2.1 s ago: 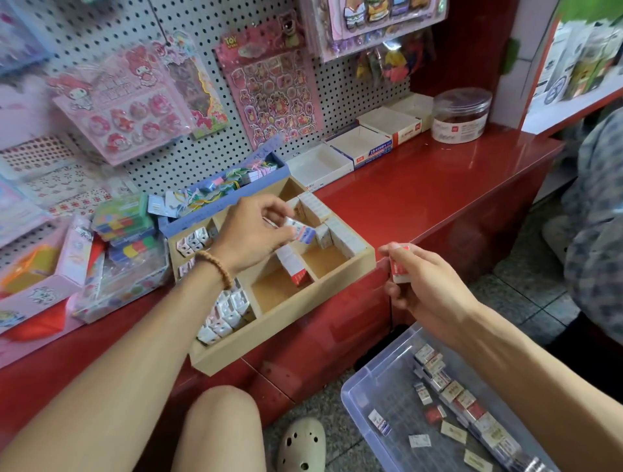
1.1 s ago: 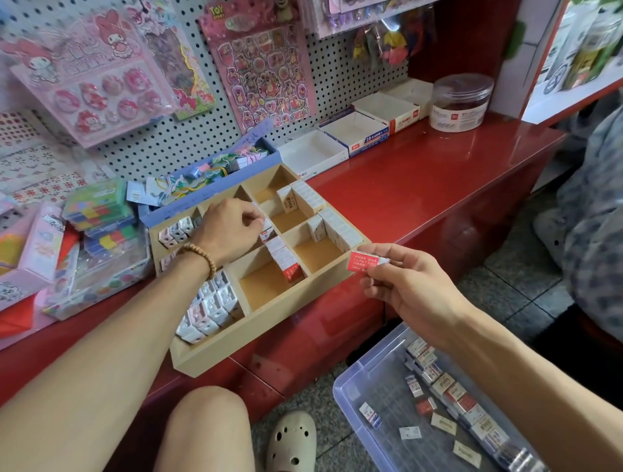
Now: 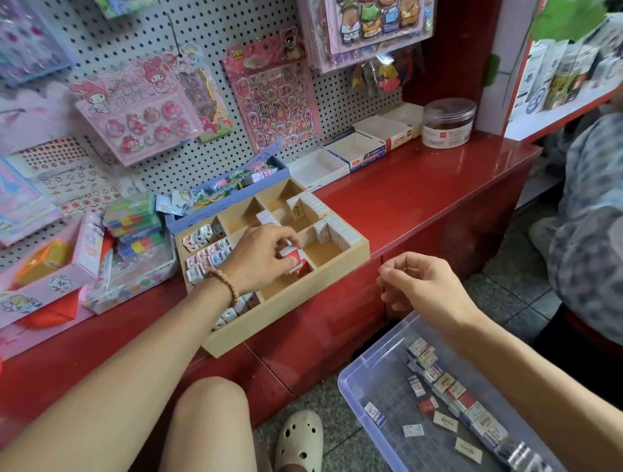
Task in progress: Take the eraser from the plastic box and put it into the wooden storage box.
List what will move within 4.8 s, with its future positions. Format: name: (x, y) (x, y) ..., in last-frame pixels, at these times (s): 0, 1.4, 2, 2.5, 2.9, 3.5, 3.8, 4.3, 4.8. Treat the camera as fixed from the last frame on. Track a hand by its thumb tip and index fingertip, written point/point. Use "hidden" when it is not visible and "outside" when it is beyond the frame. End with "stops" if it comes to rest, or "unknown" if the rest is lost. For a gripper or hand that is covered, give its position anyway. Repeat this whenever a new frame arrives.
handful of erasers: (523, 457) (523, 457) (523, 457) (528, 454) (518, 451) (501, 464) (503, 469) (476, 449) (457, 388)
blue and white eraser: hidden hidden hidden hidden hidden hidden hidden outside (447, 403)
left hand: (296, 261)/(302, 251) (380, 339)/(380, 339) (450, 459)/(443, 456) (426, 432)/(416, 429) (426, 429)/(415, 425) (425, 428)/(414, 425) (425, 428)/(414, 426) (424, 427)/(416, 425) (455, 406)/(442, 399)
right hand: (383, 271)/(381, 281) (424, 299)/(421, 301) (490, 467)/(501, 462) (493, 453)/(524, 450) (494, 441)/(524, 452) (476, 468)/(505, 464) outside/(493, 467) (464, 446)/(475, 441) (449, 381)/(453, 372)

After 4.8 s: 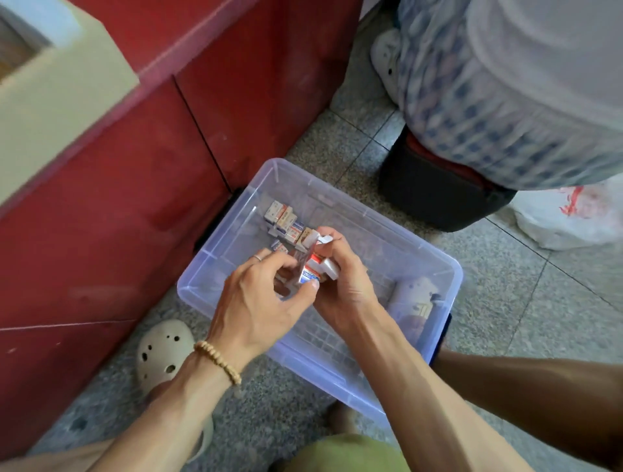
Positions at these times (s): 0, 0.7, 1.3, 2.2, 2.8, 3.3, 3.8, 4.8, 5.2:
handful of erasers: (319, 263) (330, 218) (275, 168) (77, 31) (78, 13) outside outside (246, 86) (215, 89)
blue and white eraser: (310, 275) (288, 205) (193, 129) outside outside hidden hidden hidden hidden
red and white eraser: hidden (290, 233) (272, 193) (122, 91) (121, 73) (86, 63) (139, 63) outside outside
blue and white eraser: hidden hidden hidden hidden hidden hidden hidden (215, 123) (192, 127)
left hand: (318, 282)/(304, 275) (250, 206)/(277, 214) (138, 128)/(169, 132) outside outside outside (152, 45)/(144, 35) outside outside
right hand: (310, 251)/(313, 237) (325, 192)/(315, 194) (256, 126)/(257, 129) outside outside outside outside (234, 60)/(256, 45) (207, 64)/(227, 44)

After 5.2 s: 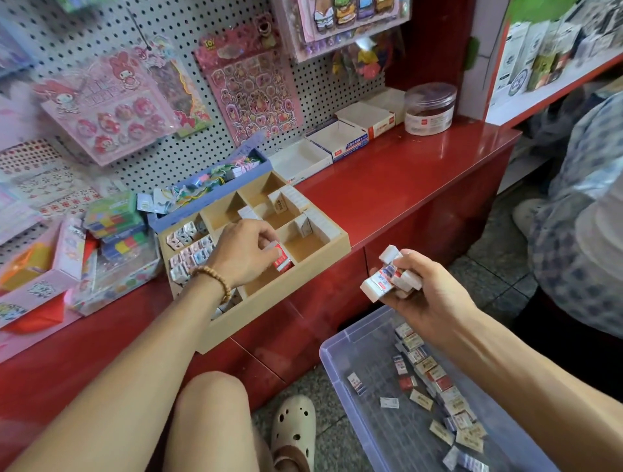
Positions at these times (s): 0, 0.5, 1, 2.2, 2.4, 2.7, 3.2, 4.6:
handful of erasers: (393, 275) (387, 274) (384, 274) (410, 261) (413, 264) (414, 264) (395, 259) (378, 259)
blue and white eraser: (379, 283) (373, 281) (371, 283) (364, 276) (369, 268) (365, 257) (341, 236) (257, 225)
beige eraser: hidden hidden hidden hidden hidden hidden (366, 254) (347, 250)
red and white eraser: hidden hidden hidden (406, 277) (406, 279) (399, 280) (387, 278) (370, 276)
blue and white eraser: hidden hidden hidden (436, 252) (437, 255) (430, 254) (416, 251) (396, 249)
left hand: (276, 247)/(279, 244) (281, 249)/(282, 245) (281, 256)/(284, 257) (361, 286)/(369, 264) (368, 276)/(372, 258) (364, 261)/(367, 248) (340, 231)/(346, 233) (258, 224)/(258, 225)
right hand: (390, 261)/(399, 258) (380, 260)/(383, 254) (378, 262)/(385, 257) (395, 258)/(404, 247) (396, 260)/(407, 248) (391, 258)/(403, 242) (375, 258)/(391, 238) (362, 252)/(369, 241)

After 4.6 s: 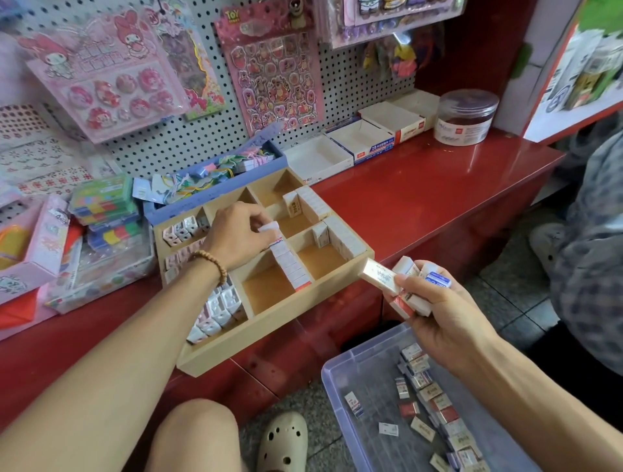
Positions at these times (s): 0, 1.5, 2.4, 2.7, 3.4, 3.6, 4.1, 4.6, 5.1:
handful of erasers: (412, 287) (422, 277) (423, 284) (430, 292) (428, 284) (424, 282) (440, 292) (416, 301) (415, 298)
beige eraser: (381, 276) (291, 199) (302, 202) hidden hidden hidden hidden hidden hidden
white eraser: hidden (399, 269) (393, 275) (365, 255) (328, 232) hidden hidden hidden hidden
red and white eraser: (405, 268) (418, 256) (415, 261) (426, 274) (422, 263) (417, 261) (357, 265) (262, 260) (264, 264)
red and white eraser: (401, 307) (410, 297) (405, 302) (412, 309) (411, 301) (409, 300) (417, 302) (389, 311) (376, 302)
blue and white eraser: (435, 278) (447, 268) (447, 273) (455, 281) (452, 270) (450, 269) (466, 276) (437, 287) (430, 287)
left hand: (272, 229)/(272, 230) (294, 203)/(291, 193) (390, 266)/(390, 261) (353, 252)/(357, 245) (327, 226)/(326, 223) (361, 215)/(355, 227) (341, 257)/(343, 251) (268, 258)/(264, 252) (275, 239)/(272, 240)
right hand: (395, 277)/(401, 263) (406, 264)/(412, 254) (399, 269)/(401, 252) (404, 281)/(415, 268) (401, 271)/(406, 252) (398, 269)/(406, 251) (416, 263)/(426, 265) (388, 289)/(400, 275) (381, 287)/(393, 277)

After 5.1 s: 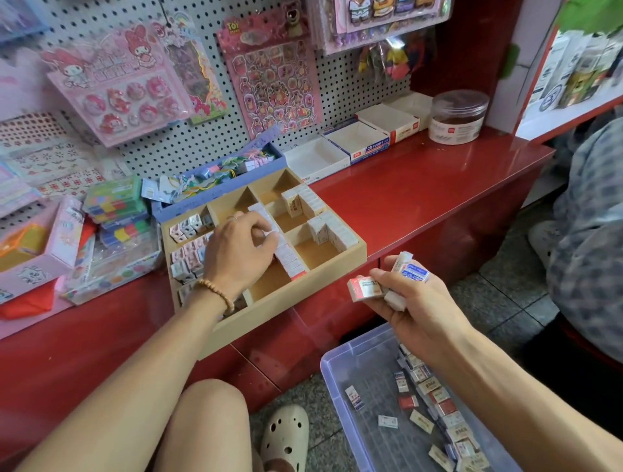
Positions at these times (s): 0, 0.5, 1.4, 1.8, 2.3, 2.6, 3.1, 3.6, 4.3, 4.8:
handful of erasers: (399, 282) (401, 285) (373, 285) (364, 284) hidden hidden hidden hidden hidden hidden
red and white eraser: (365, 288) (352, 279) (262, 251) stops
blue and white eraser: (413, 272) (413, 271) (365, 281) (352, 281) (324, 269) (304, 269) (225, 210) (243, 221) stops
beige eraser: hidden hidden (385, 290) (375, 285) (367, 270) (344, 269) (308, 221) (290, 209) (302, 198) (295, 198)
left hand: (272, 231)/(269, 232) (353, 284)/(351, 273) (269, 255)/(263, 246) (278, 250)/(268, 242) (324, 263)/(329, 249) (297, 265)/(303, 245) (232, 208)/(227, 198) (249, 219)/(244, 213) (250, 202)/(245, 192) (297, 197)/(301, 185)
right hand: (369, 273)/(379, 263) (377, 260)/(375, 268) (358, 290)/(353, 268) (347, 289)/(348, 270) (335, 277)/(334, 266) (315, 273)/(314, 266) (294, 205)/(286, 217) (298, 206)/(313, 210) (303, 209)/(309, 203) (301, 206)/(310, 202)

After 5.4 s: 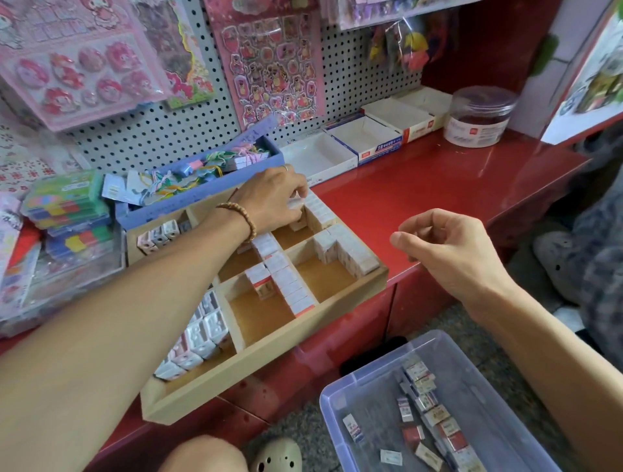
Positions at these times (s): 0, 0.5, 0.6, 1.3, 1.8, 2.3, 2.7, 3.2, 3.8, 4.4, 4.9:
beige eraser: (296, 206) (298, 219) hidden hidden hidden hidden hidden hidden hidden hidden hidden
handful of erasers: hidden hidden hidden outside outside outside outside outside outside (510, 457) outside
beige eraser: hidden hidden hidden hidden hidden hidden hidden hidden outside (460, 455) (418, 409)
left hand: (297, 209)/(301, 199) (316, 201)/(311, 191) (335, 209)/(329, 202) outside outside outside outside outside outside (448, 448)/(463, 446) (399, 399)/(415, 398)
right hand: (390, 232)/(397, 233) (401, 239)/(408, 240) (407, 243)/(414, 245) (484, 403)/(491, 405) outside outside outside outside/(460, 470) outside/(447, 459) (477, 433)/(489, 427) (517, 436)/(500, 406)

